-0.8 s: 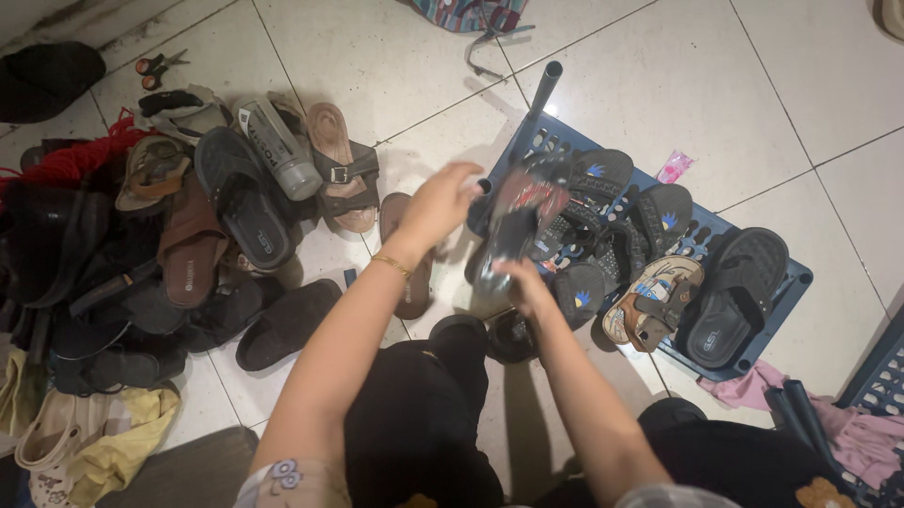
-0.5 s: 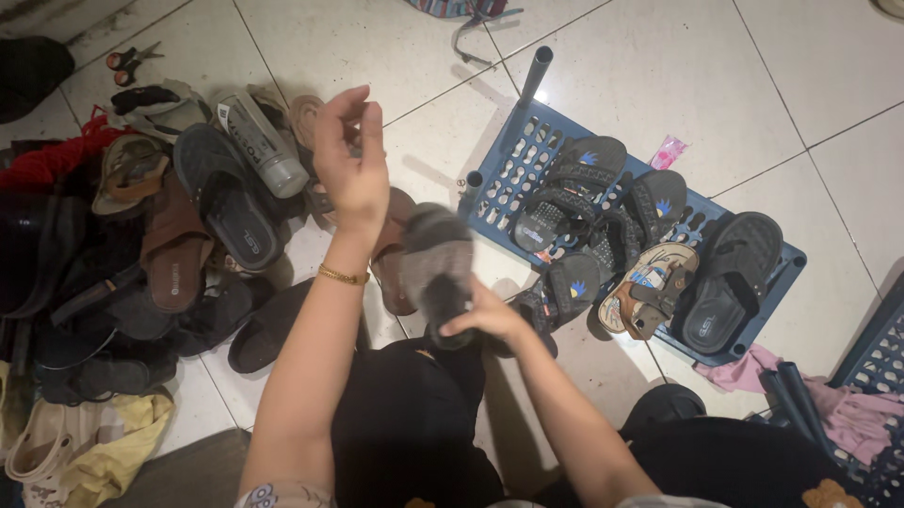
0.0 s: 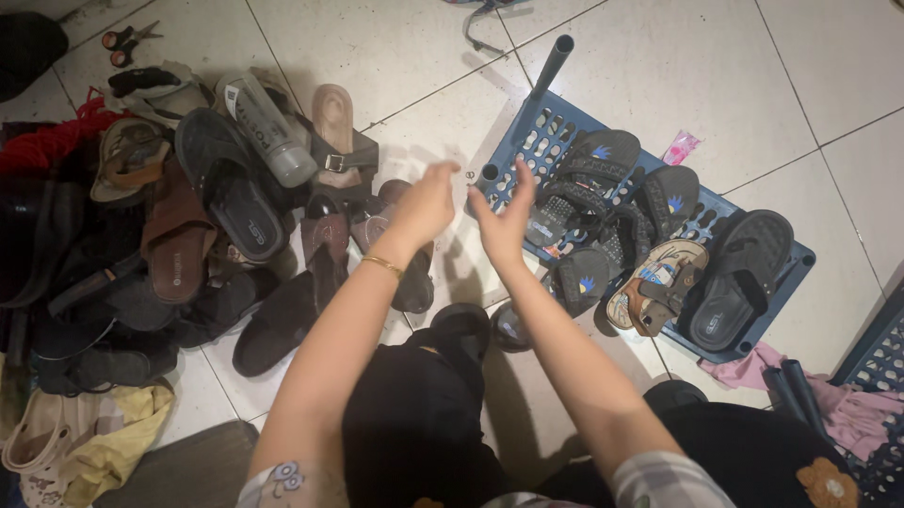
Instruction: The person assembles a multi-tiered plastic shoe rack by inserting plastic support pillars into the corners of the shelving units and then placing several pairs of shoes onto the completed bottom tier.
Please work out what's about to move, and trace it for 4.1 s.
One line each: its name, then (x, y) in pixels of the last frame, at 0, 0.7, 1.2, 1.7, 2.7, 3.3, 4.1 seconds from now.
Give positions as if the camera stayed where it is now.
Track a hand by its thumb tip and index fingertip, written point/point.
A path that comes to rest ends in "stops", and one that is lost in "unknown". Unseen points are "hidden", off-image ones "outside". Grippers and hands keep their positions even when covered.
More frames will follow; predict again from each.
blue perforated shelf: (643, 233) (643, 233) (643, 233) (639, 222) (632, 244) (632, 261) (632, 261)
dark blue support pillar: (489, 181) (489, 184) (488, 185) hidden hidden (634, 227) (634, 227)
dark blue support pillar: (549, 69) (549, 69) (549, 69) (549, 69) (516, 137) (516, 158) (520, 142)
left hand: (449, 187)/(455, 165) (465, 243)/(479, 214) (458, 230)/(469, 202) (473, 229)/(484, 189) (480, 214)/(499, 186) (487, 190)/(493, 151) (545, 112)/(535, 141)
right hand: (473, 193)/(516, 170) (465, 181)/(481, 195) (475, 171)/(480, 176) (532, 109)/(571, 81) (495, 127)/(507, 133) (533, 213)/(552, 160) (548, 225)/(552, 186)

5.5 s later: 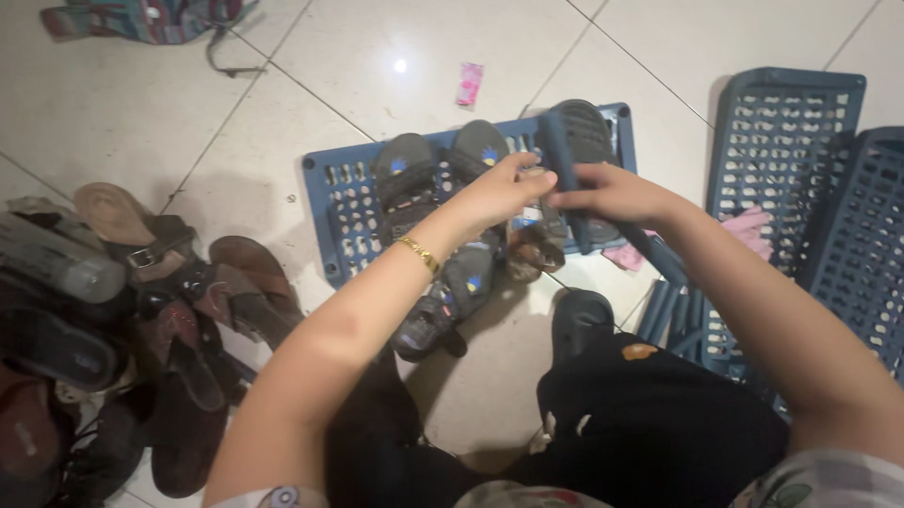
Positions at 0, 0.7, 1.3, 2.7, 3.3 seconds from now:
dark blue support pillar: (650, 250) (698, 250) (698, 250) hidden hidden
black strap sandal with blue logo: (445, 299) (454, 292) (430, 272) (158, 310) (158, 310)
tan child's sandal: (533, 233) (533, 233) (533, 233) (543, 204) (152, 421)
black slide sandal: (589, 152) (578, 159) (584, 158) (614, 130) hidden
left hand: (543, 170)/(532, 159) (440, 308)/(442, 277) (429, 281)/(433, 258) (296, 223)/(300, 197) (177, 182)/(129, 159)
right hand: (561, 206)/(553, 199) (588, 232)/(591, 187) (556, 241)/(546, 208) (564, 205)/(560, 183) (330, 288)/(297, 256)

